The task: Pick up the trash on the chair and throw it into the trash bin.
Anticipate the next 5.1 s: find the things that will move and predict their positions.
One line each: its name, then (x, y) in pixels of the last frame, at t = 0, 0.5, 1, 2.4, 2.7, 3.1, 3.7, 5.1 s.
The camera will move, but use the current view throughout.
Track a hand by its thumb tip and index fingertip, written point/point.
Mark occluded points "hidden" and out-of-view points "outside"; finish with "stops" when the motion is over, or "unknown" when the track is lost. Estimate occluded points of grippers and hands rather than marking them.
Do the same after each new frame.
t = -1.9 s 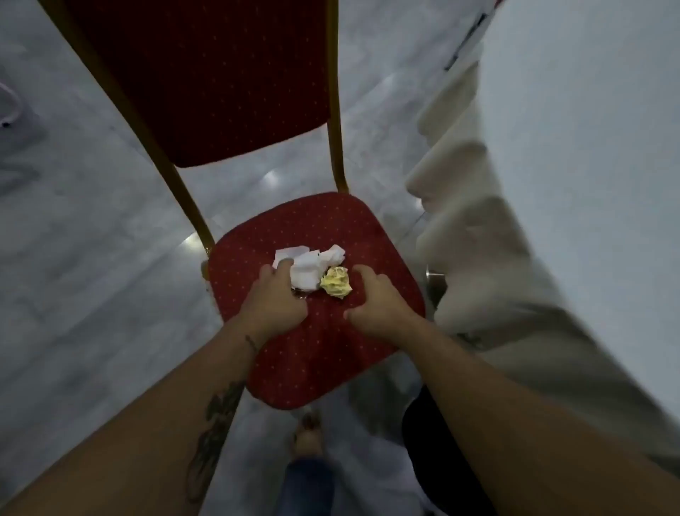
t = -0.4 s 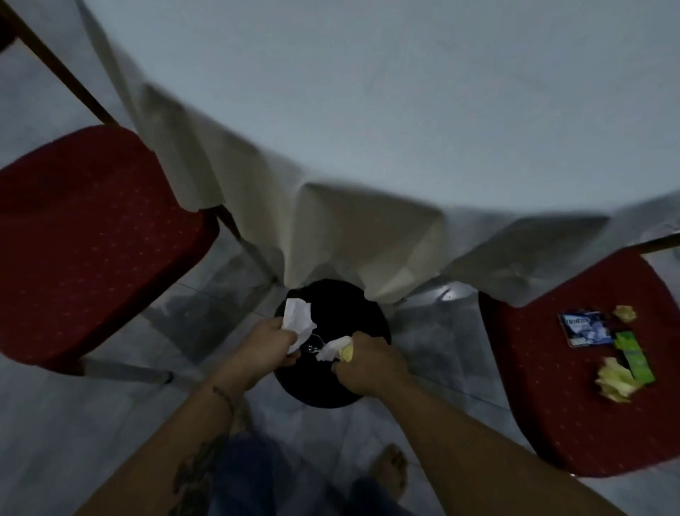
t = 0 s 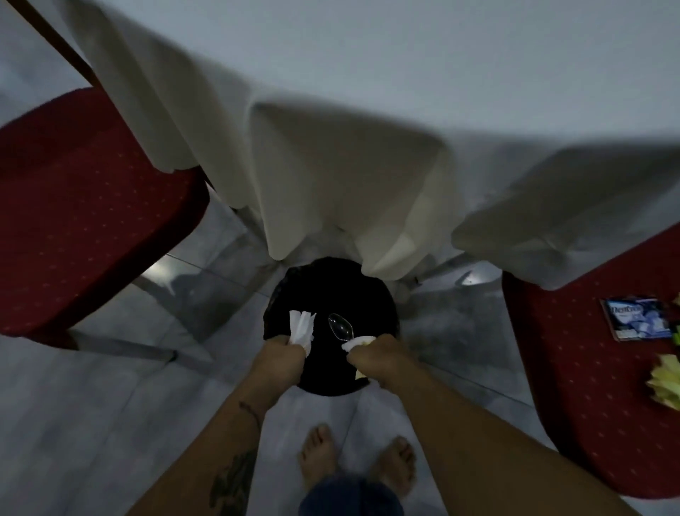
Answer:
small white tissue: (302, 330) (322, 336) (394, 366) hidden hidden hidden hidden hidden
yellow paper ball with white scrap: (358, 345) (350, 329) hidden hidden hidden hidden hidden hidden
blue gum packet: (636, 318) (636, 318) (636, 318) (632, 305) (624, 304) (602, 313) (428, 355) outside
green packet with yellow paper wads: (671, 367) (671, 367) (671, 367) outside outside (657, 285) (505, 328) (249, 500)
left hand: (308, 350)/(305, 353) (309, 328)/(301, 317) (438, 308)/(445, 301) (615, 331)/(590, 284) (598, 321)/(585, 298) (561, 311)/(559, 304) (403, 357)/(418, 352) outside
right hand: (351, 355)/(347, 355) (362, 334)/(359, 341) (524, 323)/(510, 319) (677, 369)/outside outside (666, 312)/outside (514, 340)/(506, 329) (101, 269)/(143, 289)

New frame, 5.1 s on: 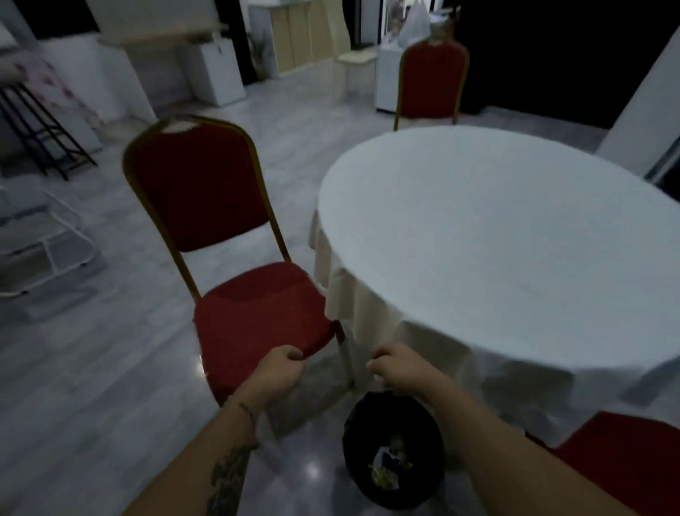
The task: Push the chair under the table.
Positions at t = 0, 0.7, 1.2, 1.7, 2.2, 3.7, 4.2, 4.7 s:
red chair with gold frame: (242, 282) (242, 282) (242, 282) (242, 282) (242, 282) (219, 214) (216, 217) (213, 216)
left hand: (303, 364)/(307, 360) outside outside/(4, 114) (59, 131)/(88, 102) (153, 122)/(176, 101) (138, 132)/(158, 131) (150, 152)/(151, 151) (160, 159)/(170, 164)
right hand: (370, 365)/(371, 373) (115, 168)/(151, 138) (101, 140)/(142, 120) (130, 141)/(159, 126) (132, 140)/(165, 126) (111, 173)/(141, 135) (133, 207)/(148, 167) (138, 204)/(160, 190)

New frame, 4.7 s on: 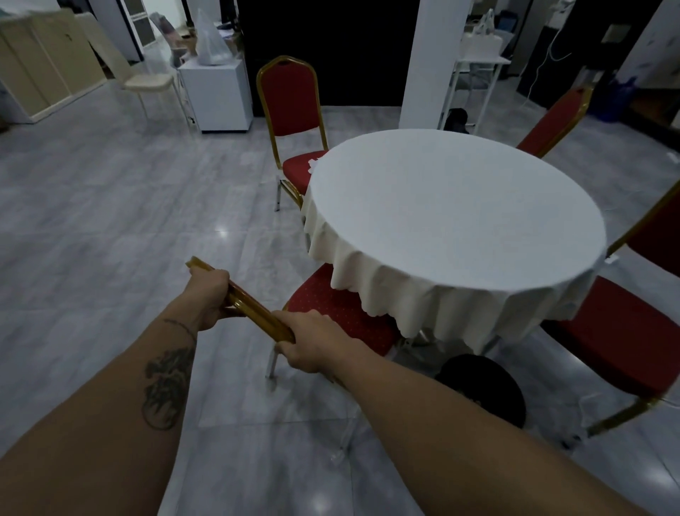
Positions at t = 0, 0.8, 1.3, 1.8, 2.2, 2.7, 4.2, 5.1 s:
red chair with gold frame: (308, 309) (335, 340) stops
red chair with gold frame: hidden (640, 297) (640, 297) (640, 297) (640, 297) (652, 277) (641, 288) (672, 292)
left hand: (226, 280)/(223, 279) (341, 244)/(329, 225) (672, 211)/(676, 203) outside outside outside outside outside
right hand: (273, 343)/(270, 312) (451, 305)/(439, 282) outside outside outside outside outside outside

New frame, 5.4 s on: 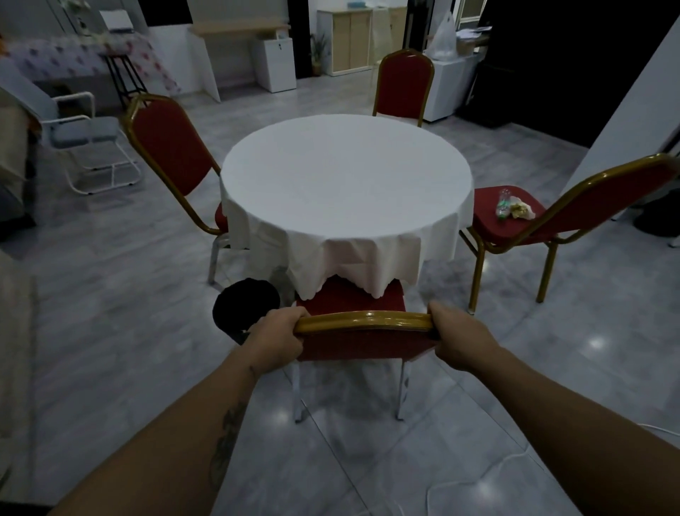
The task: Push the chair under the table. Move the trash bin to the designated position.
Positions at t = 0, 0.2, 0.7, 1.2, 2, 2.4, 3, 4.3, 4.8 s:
red chair with gold frame: (356, 335) (354, 326) (364, 319) (360, 314) (349, 328) stops
trash bin with black liner: (246, 309) (246, 309) (246, 309) (246, 309) (246, 309) (245, 306) (216, 295) (379, 136) (545, 149)
left hand: (298, 342)/(310, 330) (292, 321)/(303, 314) (311, 301)/(320, 294) (283, 295)/(298, 283) (206, 292)/(210, 289) (227, 321)/(220, 331) (192, 321)/(192, 317) (314, 155)/(326, 149) (486, 147)/(497, 148)
right hand: (432, 338)/(431, 325) (423, 319)/(423, 307) (437, 297)/(432, 288) (379, 292)/(378, 276) (241, 286)/(246, 285) (266, 318)/(278, 313) (249, 292)/(251, 288) (451, 159)/(460, 139) (632, 170)/(630, 155)

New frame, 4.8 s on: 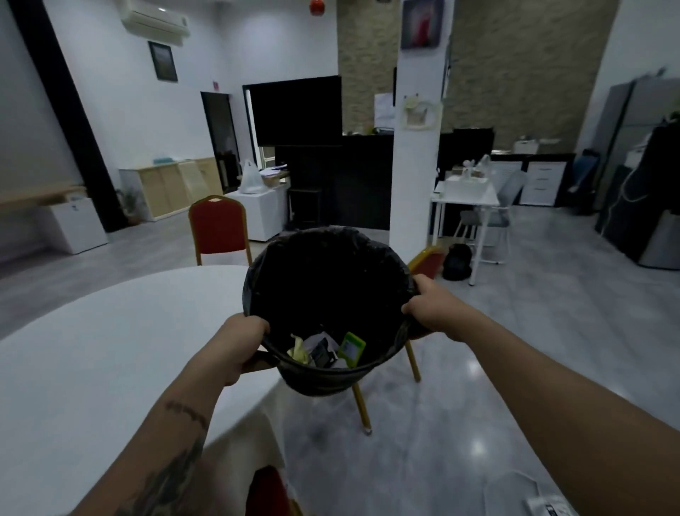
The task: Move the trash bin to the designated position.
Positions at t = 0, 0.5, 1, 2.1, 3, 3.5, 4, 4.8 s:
trash bin with black liner: (329, 309) (440, 216) (453, 180) (436, 186) (365, 194) (334, 201) (300, 229) (289, 312)
left hand: (265, 333)/(278, 330) (401, 226)/(405, 228) (423, 174)/(427, 175) (420, 192)/(419, 189) (365, 201)/(361, 199) (343, 210)/(341, 207) (315, 231)/(310, 232) (308, 312)/(301, 316)
right hand: (408, 307)/(400, 292) (491, 225)/(486, 212) (494, 180)/(492, 173) (458, 189)/(449, 185) (377, 192)/(371, 190) (337, 197)/(335, 194) (298, 224)/(294, 227) (286, 303)/(278, 309)

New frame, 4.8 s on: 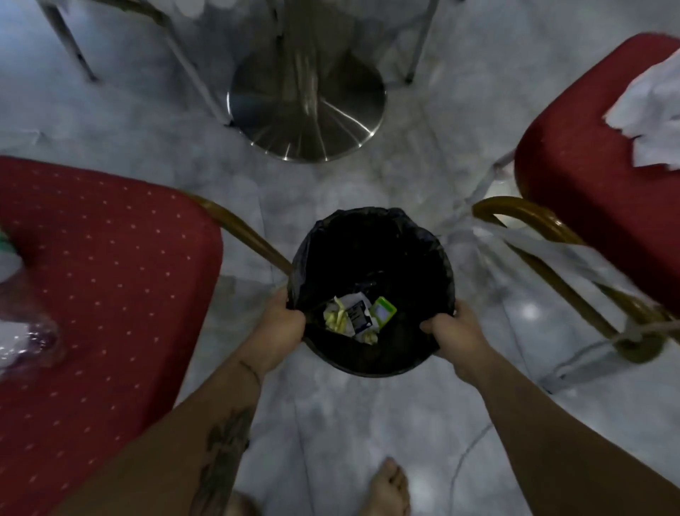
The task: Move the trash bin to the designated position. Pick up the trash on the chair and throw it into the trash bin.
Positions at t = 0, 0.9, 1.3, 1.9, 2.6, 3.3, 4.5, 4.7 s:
clear plastic bottle with green label: (16, 298) (16, 298) (16, 298) outside (408, 253) (460, 313) hidden hidden
white tissue with yellow paper wad: (13, 343) (13, 343) (13, 343) outside (289, 275) (406, 269) hidden hidden
left hand: (299, 321)/(314, 292) (153, 329)/(184, 291) outside outside (287, 233)/(273, 252) (385, 270)/(355, 274) unknown
right hand: (423, 326)/(435, 299) (288, 259)/(307, 207) outside outside/(8, 239) (400, 273)/(424, 269) (496, 278)/(487, 260) unknown

